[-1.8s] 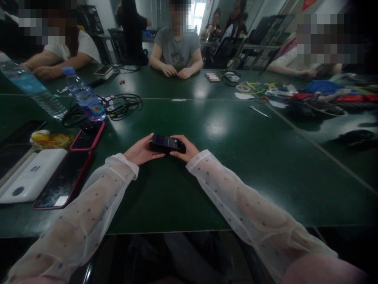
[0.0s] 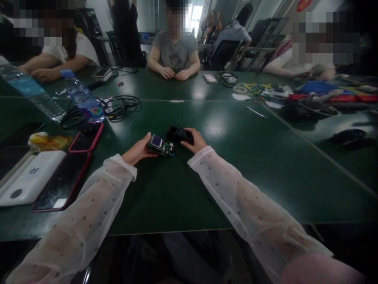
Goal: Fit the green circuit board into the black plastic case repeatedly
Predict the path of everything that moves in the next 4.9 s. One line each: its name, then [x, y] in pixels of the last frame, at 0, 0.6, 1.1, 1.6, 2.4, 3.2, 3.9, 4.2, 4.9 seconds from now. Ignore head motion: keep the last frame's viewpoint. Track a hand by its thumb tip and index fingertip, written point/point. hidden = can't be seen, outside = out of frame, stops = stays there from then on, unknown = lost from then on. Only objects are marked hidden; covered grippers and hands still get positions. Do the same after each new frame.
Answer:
black plastic case: [181, 135] [181, 135] [180, 135] [181, 135] [181, 129] [165, 142] [164, 147] stops
left hand: [151, 133]/[158, 137] [149, 133]/[159, 142] [148, 134]/[159, 140] [148, 133]/[159, 140] [148, 133]/[158, 140] [147, 129]/[161, 139] [155, 136]/[159, 140] [155, 139]/[158, 140] [155, 141]/[158, 140]
right hand: [182, 143]/[184, 130] [182, 143]/[184, 130] [182, 143]/[184, 130] [182, 143]/[184, 130] [180, 138]/[187, 127] [167, 152]/[169, 137] [166, 156]/[166, 140] stops

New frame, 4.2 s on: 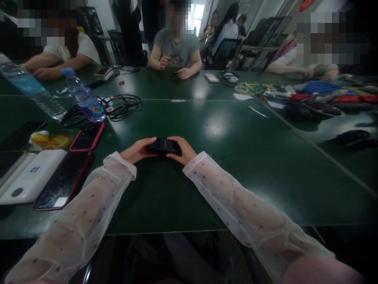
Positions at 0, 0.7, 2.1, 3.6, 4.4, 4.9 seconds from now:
black plastic case: [165, 147] [165, 146] [165, 146] [166, 145] [183, 128] [183, 134]
right hand: [168, 155]/[167, 140] [169, 155]/[168, 139] [169, 155]/[168, 139] [168, 155]/[169, 140] [182, 137]/[189, 125] [183, 142]/[187, 130]

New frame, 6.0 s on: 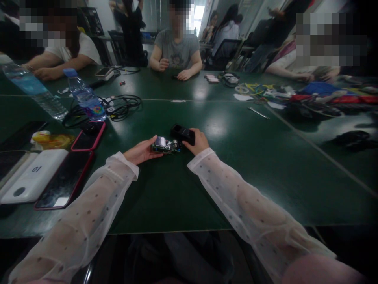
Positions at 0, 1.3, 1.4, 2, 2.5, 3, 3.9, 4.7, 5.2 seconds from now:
black plastic case: [183, 135] [177, 137] [173, 141] [171, 144] [169, 148] [169, 148] [169, 148] [188, 128] [184, 134]
left hand: [157, 137]/[163, 139] [155, 134]/[165, 141] [154, 133]/[165, 141] [156, 139]/[163, 139] [160, 143]/[165, 141] [161, 145]/[165, 141] [160, 141]/[163, 143] [158, 137]/[165, 141] [164, 159]/[167, 141]
right hand: [184, 142]/[188, 130] [178, 145]/[181, 131] [175, 150]/[178, 135] [173, 154]/[175, 138] [172, 158]/[171, 143] [172, 158]/[172, 143] [172, 157]/[172, 143] [186, 138]/[194, 125] [186, 142]/[189, 130]

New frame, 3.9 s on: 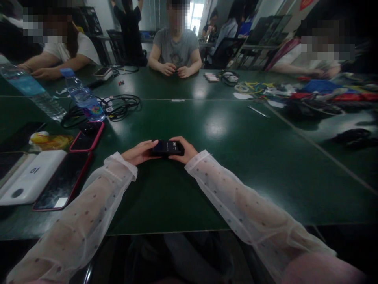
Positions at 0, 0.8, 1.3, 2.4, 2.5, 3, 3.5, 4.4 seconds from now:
black plastic case: [168, 148] [187, 127] [183, 134] [183, 134] [183, 134] [172, 138] [172, 141] [169, 147]
left hand: [158, 141]/[161, 143] [156, 137]/[163, 141] [162, 159]/[165, 141] [162, 156]/[165, 142] [162, 156]/[165, 142] [162, 157]/[165, 144] [162, 157]/[165, 145] [160, 145]/[164, 140]
right hand: [170, 157]/[170, 142] [185, 137]/[192, 124] [185, 142]/[188, 129] [184, 140]/[186, 127] [184, 141]/[187, 128] [174, 148]/[177, 132] [173, 151]/[175, 134] [172, 156]/[171, 141]

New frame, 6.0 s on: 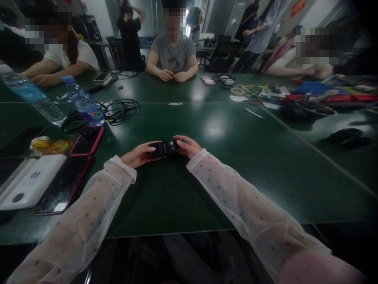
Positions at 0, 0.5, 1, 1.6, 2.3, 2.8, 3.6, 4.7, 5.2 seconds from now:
black plastic case: [164, 148] [167, 145] [166, 146] [166, 148] [188, 128] [185, 135] [184, 135] [183, 130] [170, 145]
left hand: [156, 148]/[162, 142] [156, 143]/[160, 143] [155, 142]/[159, 142] [156, 141]/[160, 142] [153, 139]/[160, 144] [154, 140]/[160, 143] [155, 141]/[160, 142] [154, 141]/[160, 143] [152, 138]/[161, 143]
right hand: [176, 141]/[174, 137] [178, 138]/[178, 135] [177, 139]/[175, 139] [168, 159]/[168, 141] [186, 137]/[194, 126] [185, 142]/[189, 131] [183, 143]/[188, 129] [183, 136]/[189, 125] [172, 153]/[172, 138]

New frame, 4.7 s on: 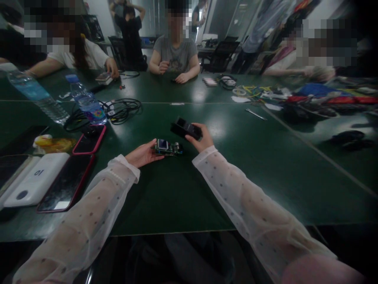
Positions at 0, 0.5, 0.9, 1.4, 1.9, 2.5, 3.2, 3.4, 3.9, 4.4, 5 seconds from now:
black plastic case: [186, 129] [173, 145] [171, 148] stops
right hand: [186, 136]/[191, 125] [175, 153]/[175, 138] [172, 157]/[172, 142] stops

